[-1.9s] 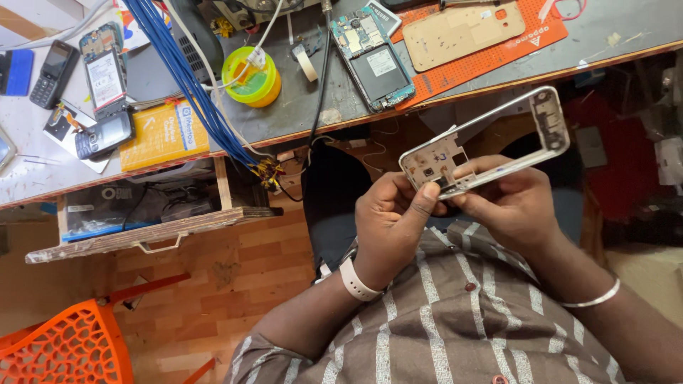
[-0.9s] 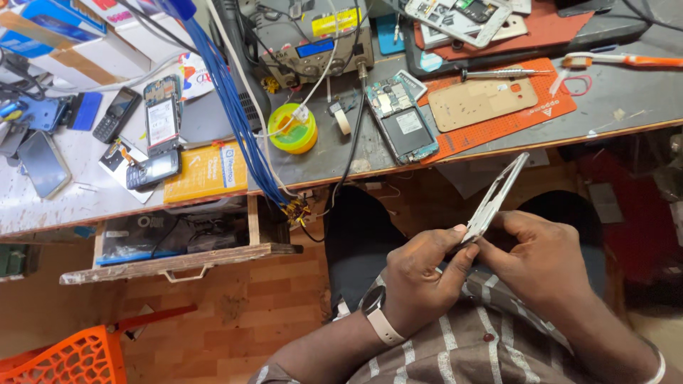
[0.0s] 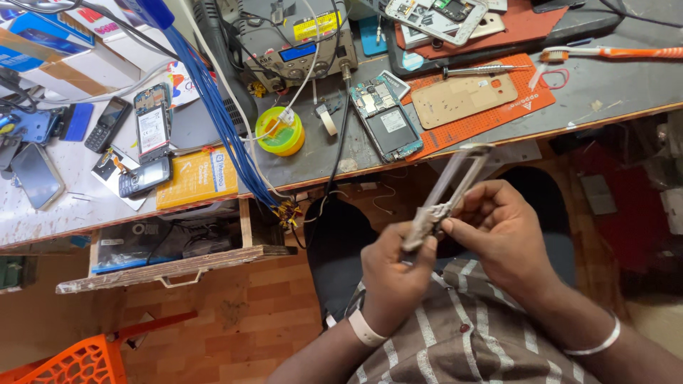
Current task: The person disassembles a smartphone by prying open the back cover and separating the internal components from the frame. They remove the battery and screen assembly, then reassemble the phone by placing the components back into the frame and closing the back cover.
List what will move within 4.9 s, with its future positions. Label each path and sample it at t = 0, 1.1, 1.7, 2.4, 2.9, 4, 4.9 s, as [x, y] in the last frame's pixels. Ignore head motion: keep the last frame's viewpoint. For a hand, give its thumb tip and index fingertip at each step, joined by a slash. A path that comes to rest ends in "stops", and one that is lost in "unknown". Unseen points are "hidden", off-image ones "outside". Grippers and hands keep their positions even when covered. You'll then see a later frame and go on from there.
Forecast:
silver phone mid-frame with blue marking: [446, 196] [408, 214] [403, 212] [421, 209] [423, 208] [412, 192] [390, 94]
left hand: [432, 240]/[427, 228] [433, 230]/[432, 225] [431, 230]/[431, 224] [442, 231]/[441, 231] [444, 230]/[441, 229] [434, 207]/[434, 209] [410, 118]/[367, 80]
right hand: [451, 222]/[463, 200] [443, 233]/[433, 198] [449, 232]/[434, 195] [455, 236]/[450, 191] [459, 243]/[458, 224] [450, 216]/[440, 198] [563, 50]/[560, 44]

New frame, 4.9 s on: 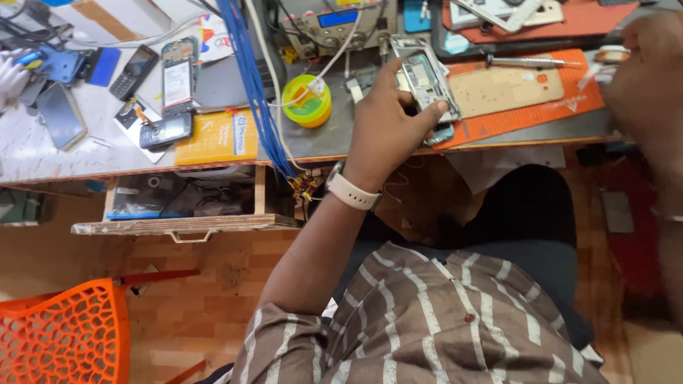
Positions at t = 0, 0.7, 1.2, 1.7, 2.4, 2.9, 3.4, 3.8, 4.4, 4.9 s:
silver-white phone mid-frame: [496, 11] outside [440, 118] [457, 154] [456, 162] [456, 163] [464, 155] [469, 156] [476, 148] [475, 2]
left hand: [441, 107]/[402, 61] [421, 142]/[406, 120] [445, 145]/[439, 131] [471, 181]/[458, 161] [469, 183]/[460, 169] [469, 185]/[460, 171] [475, 179]/[467, 162] [478, 183]/[470, 166] [485, 170]/[476, 153] outside
right hand: [618, 55]/[616, 47] [524, 7]/[515, 12] [504, 133]/[515, 124] [489, 183]/[489, 179] [485, 191]/[491, 172] [488, 191]/[481, 173] [490, 180]/[488, 169] [487, 189]/[491, 173] [492, 178]/[495, 164] [542, 158]/[541, 151]

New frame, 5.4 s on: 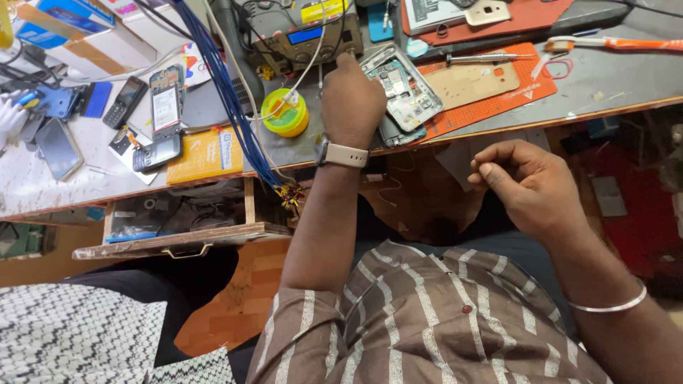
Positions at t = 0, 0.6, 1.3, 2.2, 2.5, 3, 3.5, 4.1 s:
silver phone mid-frame with blue marking: [403, 89] [401, 98] [429, 172] [430, 179] [432, 182] [420, 178] [402, 172] [424, 229]
left hand: [378, 76]/[350, 65] [372, 77]/[352, 58] [414, 189]/[384, 146] [422, 208]/[394, 158] [426, 207]/[397, 160] [409, 193]/[381, 152] [376, 176]/[357, 148] [395, 200]/[379, 169]
right hand: [485, 166]/[479, 159] [490, 165]/[486, 153] [461, 174]/[464, 160] [460, 171]/[455, 158] [461, 174]/[455, 166] [455, 171]/[448, 155] [475, 173]/[457, 156] [469, 195]/[449, 193]

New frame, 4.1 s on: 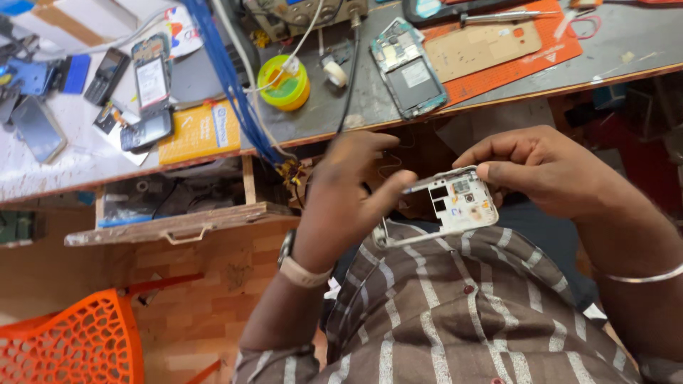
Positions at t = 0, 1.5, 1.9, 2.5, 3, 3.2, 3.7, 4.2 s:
silver phone mid-frame with blue marking: [438, 207] [377, 173] [387, 170] [394, 165] [398, 155] [402, 157] [397, 152] [391, 144]
phone screen assembly with teal circuit board: [408, 73] [410, 63] [462, 70] [414, 157] [397, 167] [396, 165] [391, 157] [386, 148]
left hand: [406, 177]/[388, 144] [339, 164]/[350, 151] [347, 159]/[365, 150] [363, 156]/[377, 147] [364, 152]/[379, 140] [363, 152]/[375, 138] [353, 148]/[373, 131] [348, 143]/[364, 126]
right hand: [480, 170]/[458, 168] [412, 54]/[420, 46] [512, 33]/[448, 57] [438, 142]/[423, 121] [417, 154]/[406, 136] [418, 160]/[413, 123] [421, 169]/[414, 137] [412, 194]/[403, 140]

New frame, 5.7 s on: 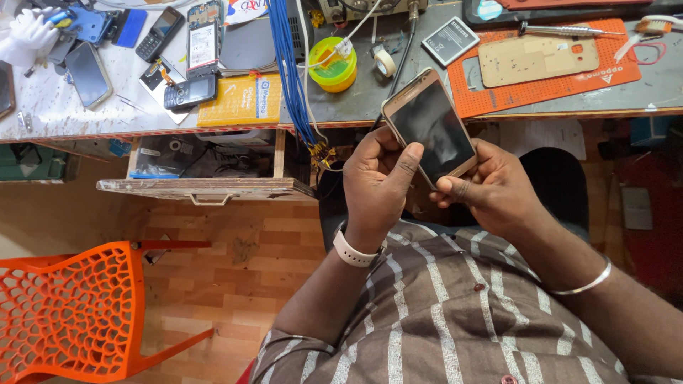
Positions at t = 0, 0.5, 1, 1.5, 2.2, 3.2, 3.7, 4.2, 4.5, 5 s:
silver phone mid-frame with blue marking: [429, 129] [426, 157] [454, 161] [471, 144] [472, 177] [471, 175] [490, 157] [456, 133] [441, 152] [440, 151]
phone screen assembly with teal circuit board: [429, 129] [426, 159] [452, 168] [471, 152] [472, 181] [469, 180] [489, 162] [456, 135] [439, 153] [437, 152]
small white scrap of tape: hidden hidden hidden hidden [491, 171] [552, 133] [581, 115] [508, 157] [474, 176] [477, 176]
left hand: [414, 149]/[407, 131] [406, 138]/[405, 131] [441, 155]/[436, 143] [445, 165]/[439, 156] [451, 181]/[451, 164] [457, 177]/[456, 161] [452, 159]/[447, 155] [441, 153]/[444, 131] [446, 148]/[442, 123] [441, 142]/[435, 122]
right hand: [447, 179]/[442, 158] [453, 181]/[442, 162] [472, 161]/[472, 143] [496, 151]/[505, 116] [487, 181]/[496, 168] [481, 182]/[488, 160] [612, 103]/[603, 115] [494, 168]/[498, 151] [472, 177]/[480, 164] [470, 184]/[481, 168]

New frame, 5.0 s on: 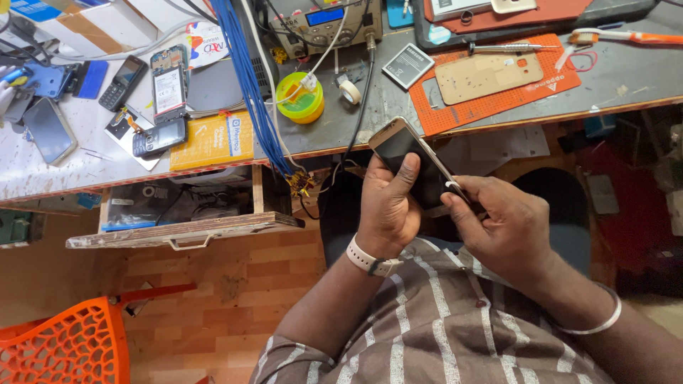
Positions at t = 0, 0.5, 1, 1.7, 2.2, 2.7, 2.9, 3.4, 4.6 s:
silver phone mid-frame with blue marking: [414, 165] [433, 185] [427, 183] [418, 178] [410, 170] [395, 168] [387, 170] [375, 174] [416, 169]
phone screen assembly with teal circuit board: [412, 166] [432, 185] [426, 183] [417, 178] [408, 172] [397, 178] [388, 179] [378, 183] [416, 172]
black and silver phone battery: [408, 66] [408, 66] [408, 66] [408, 66] [408, 66] [408, 66] [405, 63] [406, 59] [426, 186]
small white scrap of tape: [452, 186] [462, 161] [490, 139] [457, 178] [522, 135] hidden hidden hidden hidden
left hand: [414, 157]/[406, 139] [432, 177]/[428, 155] [424, 172]/[422, 146] [427, 174]/[419, 154] [390, 151]/[410, 138] [352, 138]/[406, 123] [343, 143]/[395, 125] [330, 150]/[378, 129] [389, 148]/[401, 119]
right hand: [447, 194]/[455, 177] [455, 168]/[462, 168] [487, 138]/[482, 127] [446, 185]/[451, 161] [496, 145]/[499, 134] [446, 71]/[439, 65] [402, 79]/[427, 55] [417, 88]/[432, 46] [433, 230]/[443, 173]

